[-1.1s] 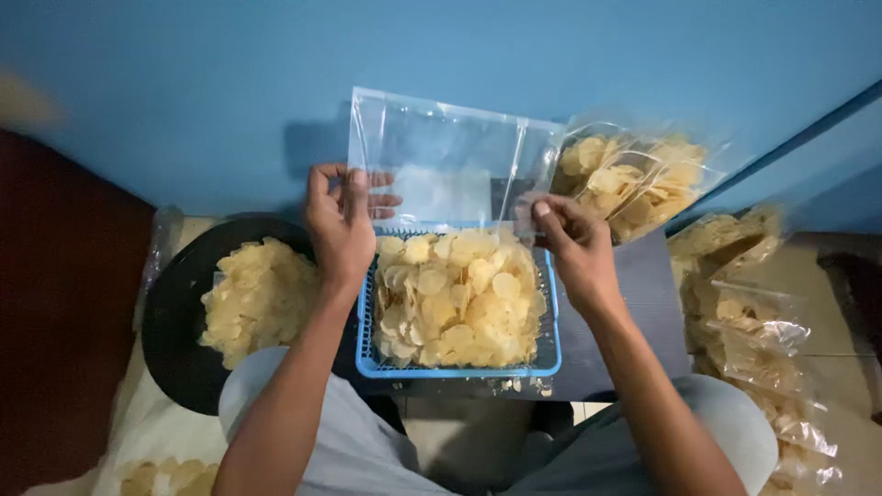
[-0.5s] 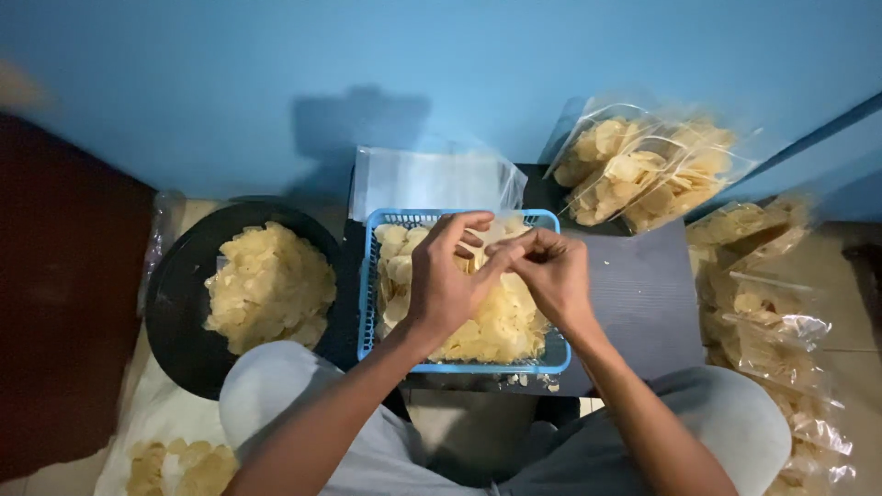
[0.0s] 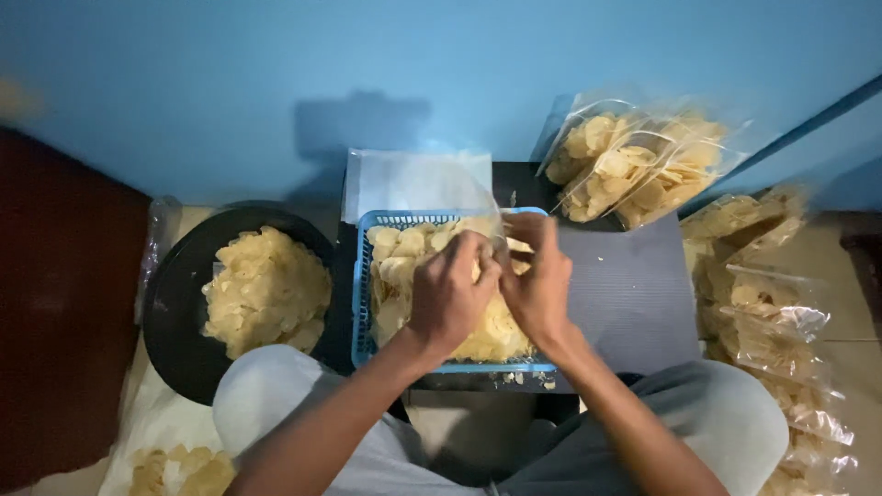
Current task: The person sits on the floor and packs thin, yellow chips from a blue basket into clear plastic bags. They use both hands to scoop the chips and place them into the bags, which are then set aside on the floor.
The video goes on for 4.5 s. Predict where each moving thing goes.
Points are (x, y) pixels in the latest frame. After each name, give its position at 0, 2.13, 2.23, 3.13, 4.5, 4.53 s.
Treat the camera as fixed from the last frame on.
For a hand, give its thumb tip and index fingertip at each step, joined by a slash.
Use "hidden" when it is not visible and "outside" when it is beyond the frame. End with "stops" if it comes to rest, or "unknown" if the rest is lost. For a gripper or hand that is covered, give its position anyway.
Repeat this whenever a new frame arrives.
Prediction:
clear plastic zip bag: (466, 207) (546, 205) (548, 206) (576, 254) (531, 286) (530, 287)
left hand: (485, 254)/(484, 258) (528, 282)/(518, 266) (528, 282)/(518, 277) (557, 340)/(545, 353) (463, 211)/(465, 216) (463, 210)/(464, 215)
right hand: (499, 245)/(511, 223) (538, 217)/(513, 184) (557, 196)/(557, 158) (571, 192)/(555, 160) (497, 236)/(462, 221) (492, 241)/(462, 222)

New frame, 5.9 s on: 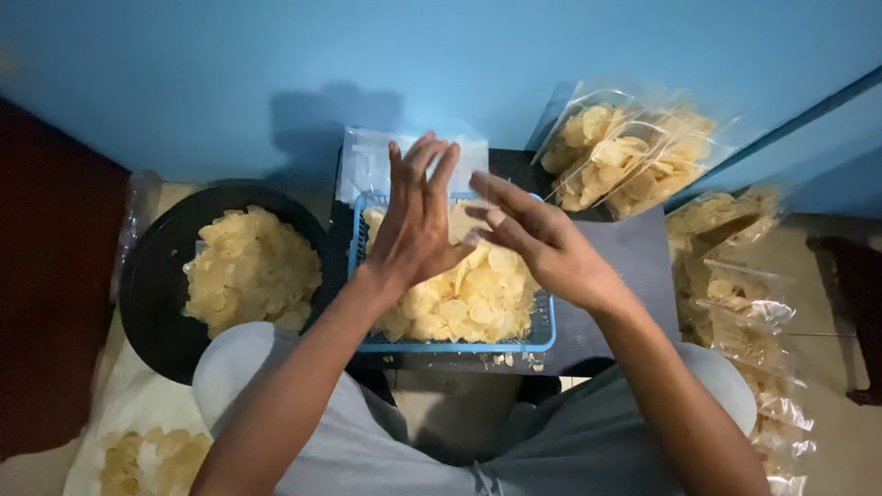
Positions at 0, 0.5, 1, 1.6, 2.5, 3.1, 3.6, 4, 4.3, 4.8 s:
clear plastic zip bag: (455, 207) (437, 187) (465, 181) (460, 186) (453, 178) (473, 186) (454, 175) (446, 179) (441, 169) (436, 172)
left hand: (482, 229)/(460, 148) (470, 213)/(433, 135) (478, 228)/(453, 123) (468, 195)/(492, 157) (478, 208)/(442, 138) (483, 261)/(485, 144) (458, 211)/(446, 119) (449, 223)/(437, 129) (462, 216)/(420, 115) (462, 220)/(405, 119)
right hand: (491, 219)/(467, 183) (455, 232)/(443, 178) (500, 198)/(505, 185) (474, 207)/(482, 186) (476, 208)/(508, 197) (487, 206)/(482, 204) (498, 198)/(515, 170) (503, 270)/(512, 243) (511, 256)/(502, 226) (520, 218)/(522, 202)

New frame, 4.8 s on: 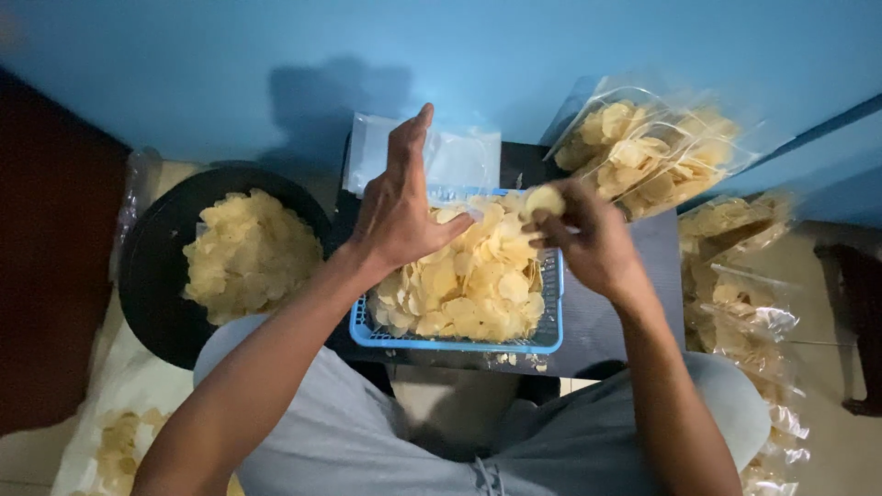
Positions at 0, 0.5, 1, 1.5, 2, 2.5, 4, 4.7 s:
clear plastic zip bag: (455, 168) (465, 163) (471, 170) (468, 168) (481, 170) (450, 133) (470, 159) (445, 148)
round yellow chip: (543, 204) (448, 177) hidden hidden hidden hidden hidden hidden
thin yellow chip: hidden hidden hidden (533, 199) (499, 162) (462, 141) hidden hidden
left hand: (478, 219)/(426, 111) (498, 205)/(435, 103) (483, 218)/(446, 115) (489, 223)/(435, 110) (509, 219)/(454, 118) (484, 169)/(400, 81) (487, 203)/(438, 109) (479, 203)/(408, 92)
right hand: (539, 220)/(541, 203) (529, 181)/(549, 159) (516, 254)/(517, 237) (546, 204)/(552, 211) (532, 179)/(545, 145) (550, 215)/(546, 214) (551, 224)/(546, 220) (532, 243)/(528, 240)

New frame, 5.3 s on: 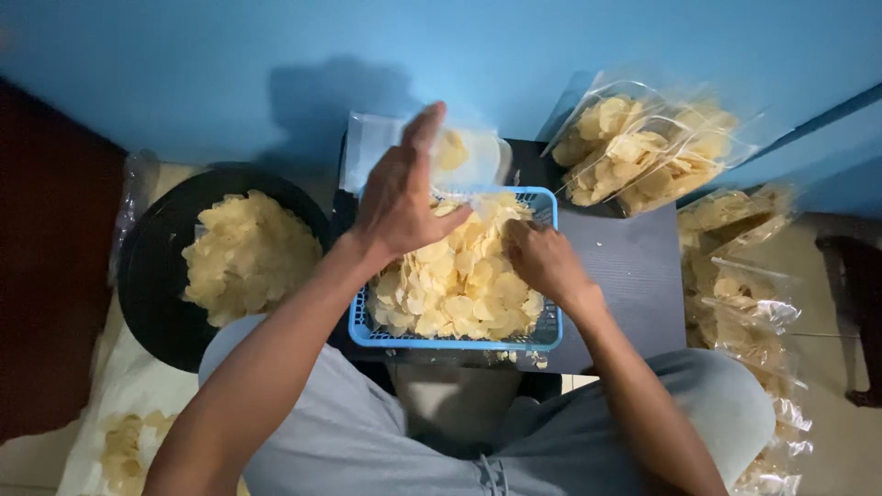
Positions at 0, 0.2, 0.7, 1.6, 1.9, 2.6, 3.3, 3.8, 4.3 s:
clear plastic zip bag: (463, 157) (470, 166) (480, 166) (480, 169) (483, 167) stops
left hand: (468, 205)/(443, 110) (465, 215)/(467, 128) (468, 208)/(478, 128) (474, 213)/(481, 129) (468, 209)/(476, 130) (468, 214)/(481, 133) (472, 215)/(485, 133) (472, 217)/(473, 132) (476, 211)/(474, 134)
right hand: (512, 253)/(512, 234) (508, 251)/(507, 224) (528, 224)/(521, 213) (530, 227)/(515, 155) (553, 215)/(547, 218) (521, 268)/(538, 256) (548, 198)/(554, 185) (539, 201)/(532, 192) (498, 256)/(505, 266)

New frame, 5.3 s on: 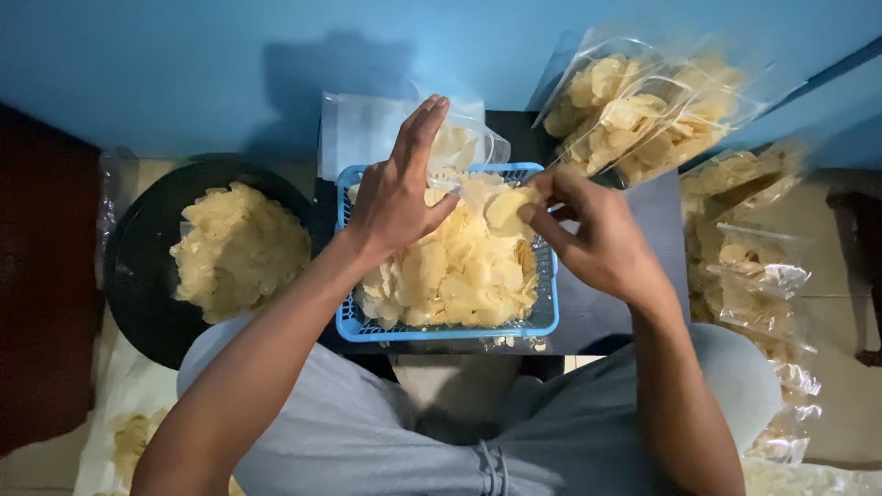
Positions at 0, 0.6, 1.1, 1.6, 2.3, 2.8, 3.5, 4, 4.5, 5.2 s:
clear plastic zip bag: (462, 146) (473, 159) (464, 145) (470, 148) (470, 153) (466, 147) (465, 150) (475, 159) (405, 98) (443, 146)
round yellow chip: (510, 209) (486, 162) hidden hidden hidden hidden hidden hidden hidden hidden
thin yellow chip: hidden hidden hidden hidden hidden hidden (481, 237) (492, 165) hidden hidden
left hand: (457, 197)/(442, 106) (462, 200)/(468, 113) (459, 193)/(446, 104) (467, 194)/(448, 110) (466, 196)/(459, 112) (469, 191)/(445, 107) (466, 192)/(442, 111) (475, 192)/(458, 112) (422, 99)/(331, 14) (452, 154)/(391, 53)
right hand: (521, 209)/(537, 209) (501, 178)/(509, 157) (542, 191)/(523, 185) (505, 266)/(515, 267) (511, 169)/(544, 159) (550, 188)/(528, 178) (494, 236)/(502, 239) (500, 179)/(513, 142) (564, 154)/(549, 138) (462, 238)/(501, 149)

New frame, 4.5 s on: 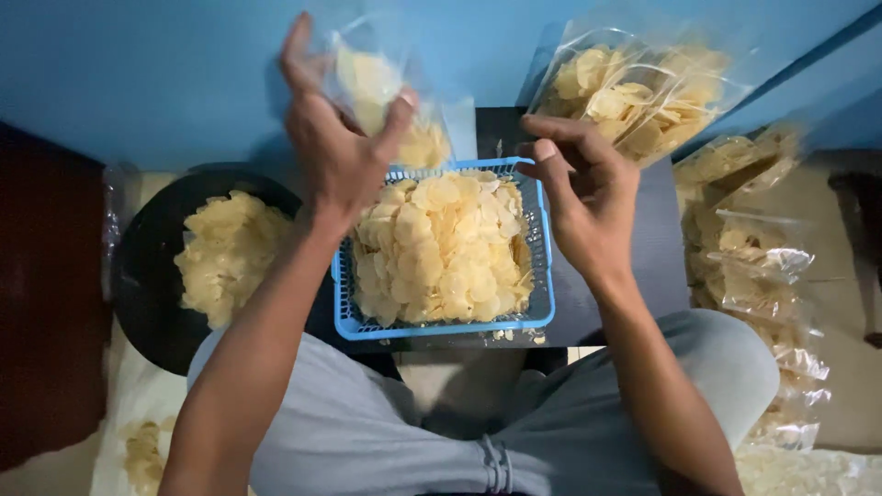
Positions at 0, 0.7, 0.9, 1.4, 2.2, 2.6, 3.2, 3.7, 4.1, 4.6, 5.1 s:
clear plastic zip bag: (386, 96) (425, 140) (452, 146) (371, 124) (418, 143) (429, 151) (433, 150) (443, 149) (456, 160) (429, 148) (420, 154)
pale yellow chip: hidden hidden hidden hidden hidden (468, 192) (497, 164) (464, 122) (465, 134) hidden hidden
left hand: (403, 96)/(308, 19) (435, 148)/(369, 53) (481, 203)/(399, 69) (405, 160)/(304, 69) (428, 197)/(391, 96) (436, 202)/(408, 106) (442, 201)/(410, 105) (459, 194)/(413, 92) (479, 221)/(433, 121) (457, 181)/(391, 98) (447, 188)/(375, 99)
right hand: (542, 142)/(529, 127) (454, 232)/(489, 143) (464, 212)/(471, 166) (501, 206)/(511, 171) (489, 229)/(487, 212) (480, 190)/(480, 200) (513, 172)/(514, 167) (481, 142)/(516, 164) (470, 125)/(479, 100) (539, 128)/(525, 119) (512, 234)/(507, 198)

